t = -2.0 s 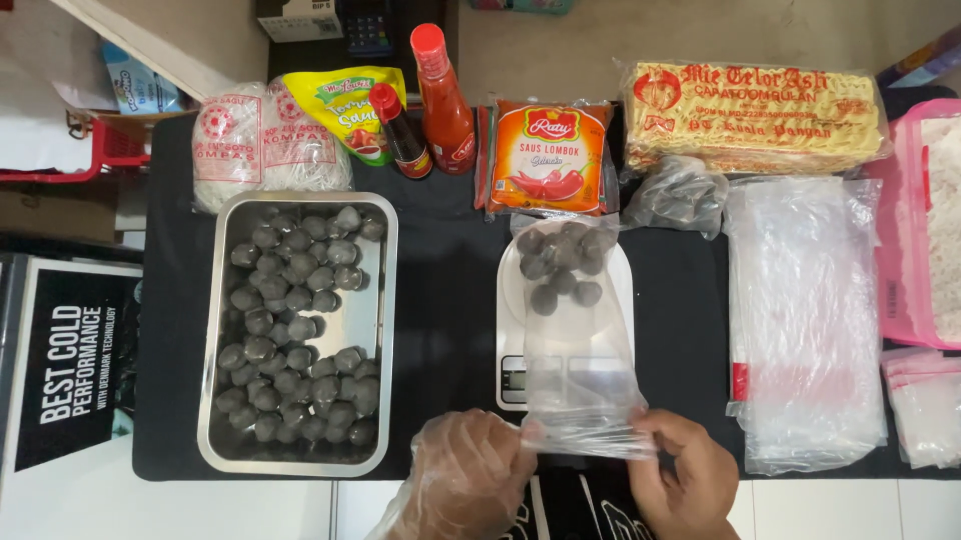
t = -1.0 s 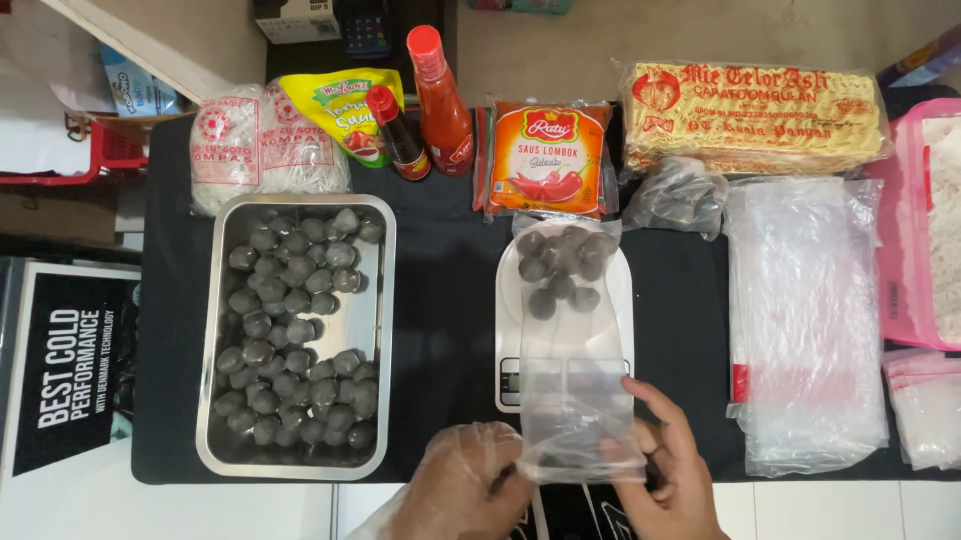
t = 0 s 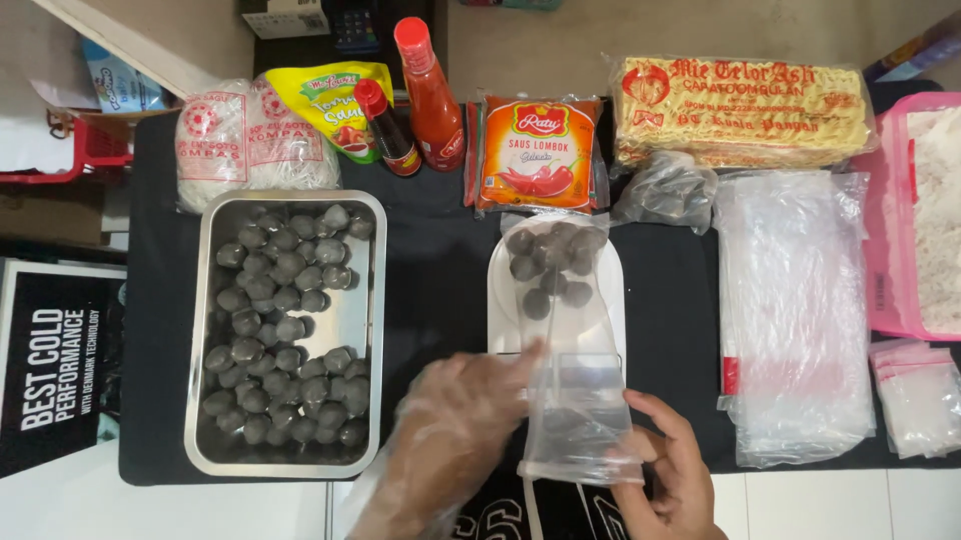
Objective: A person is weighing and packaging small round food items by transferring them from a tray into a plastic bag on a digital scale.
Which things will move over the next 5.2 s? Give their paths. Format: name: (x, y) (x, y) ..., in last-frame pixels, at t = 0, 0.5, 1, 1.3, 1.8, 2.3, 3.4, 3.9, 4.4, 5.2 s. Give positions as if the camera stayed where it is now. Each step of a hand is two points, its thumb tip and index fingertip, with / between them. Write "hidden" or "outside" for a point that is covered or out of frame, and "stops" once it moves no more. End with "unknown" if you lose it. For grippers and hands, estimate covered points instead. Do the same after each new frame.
clear plastic bag of dark balls: (568, 330) (567, 327) (566, 338) (560, 337) (558, 345) (549, 344) (534, 357) (560, 350) (601, 263) (596, 261)
left hand: (518, 389)/(528, 341) (530, 384)/(552, 364) (523, 450)/(527, 444) (525, 454)/(525, 437) (523, 439)/(538, 426) (492, 487)/(512, 469) (494, 384)/(494, 315) (464, 409)/(528, 352) (552, 364)/(525, 225) (567, 391)/(569, 291)
right hand: (616, 459)/(632, 398) (653, 445)/(637, 448) (630, 512)/(633, 513) (654, 502)/(650, 515) (675, 466)/(651, 438) (575, 351)/(549, 298) (563, 394)/(533, 359) (587, 436)/(572, 291) (587, 305)/(546, 296) (631, 290)/(591, 265)

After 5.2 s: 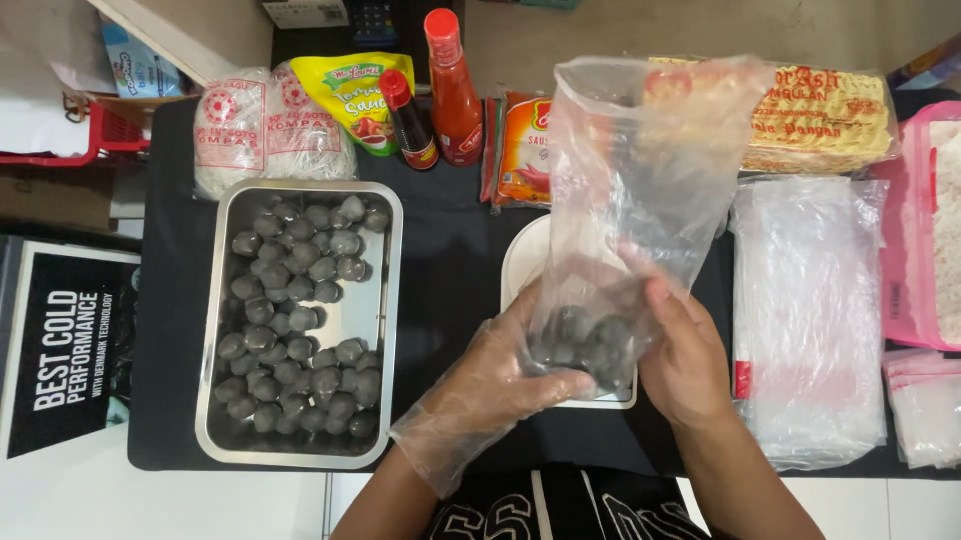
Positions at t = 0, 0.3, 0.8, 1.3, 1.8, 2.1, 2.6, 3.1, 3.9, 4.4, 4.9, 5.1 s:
clear plastic bag of dark balls: (619, 255) (621, 286) (636, 283) (636, 276) (635, 283) (598, 289) (586, 306) (583, 344) (562, 376) (561, 370) (569, 367) (571, 349)
left hand: (589, 383)/(591, 284) (588, 372)/(605, 337) (577, 388)/(558, 353) (593, 395)/(558, 307) (574, 393)/(524, 311) (603, 373)/(548, 356) (566, 400)/(558, 329) (568, 380)/(574, 333) (551, 392)/(556, 341) (546, 381)/(559, 318) (554, 385)/(569, 317) (560, 375)/(578, 307)
right hand: (653, 285)/(611, 261) (627, 298)/(564, 277) (702, 242)/(633, 214) (683, 262)/(601, 238) (677, 243)/(608, 238) (638, 246)/(570, 237) (616, 261)/(556, 258) (625, 290)/(577, 240) (625, 349)/(611, 307) (630, 333)/(566, 281) (610, 291)/(642, 304) (610, 306)/(622, 259)

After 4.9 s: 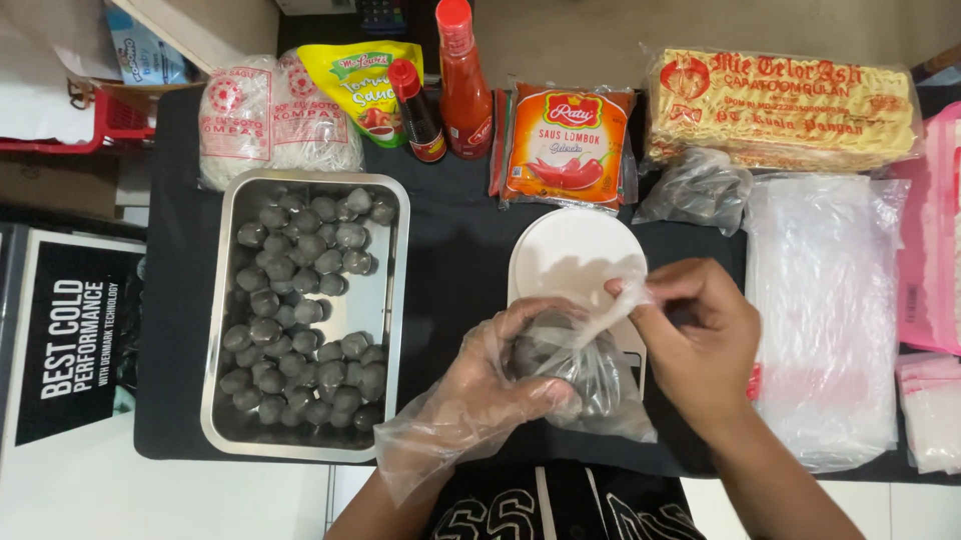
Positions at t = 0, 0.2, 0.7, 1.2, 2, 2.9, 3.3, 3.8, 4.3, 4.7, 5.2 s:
clear plastic bag of dark balls: (578, 368) (581, 350) (581, 345) (585, 332) (643, 338) (712, 250) (706, 249) stops
left hand: (565, 388)/(580, 317) (572, 379)/(590, 307) (565, 377)/(581, 300) (576, 357)/(573, 280) (652, 375)/(633, 284) (558, 342)/(522, 255) (551, 331)/(529, 273) (538, 324)/(527, 280) (536, 320)/(528, 279) (534, 310)/(528, 268) (538, 299)/(537, 261)
right hand: (621, 290)/(654, 304) (621, 305)/(635, 257) (625, 310)/(626, 268) (617, 341)/(602, 318) (646, 388)/(663, 285) (716, 283)/(748, 213) (714, 287)/(744, 222) (711, 283)/(733, 218) (696, 287)/(722, 216) (695, 285)/(722, 213) (720, 253)/(739, 204)

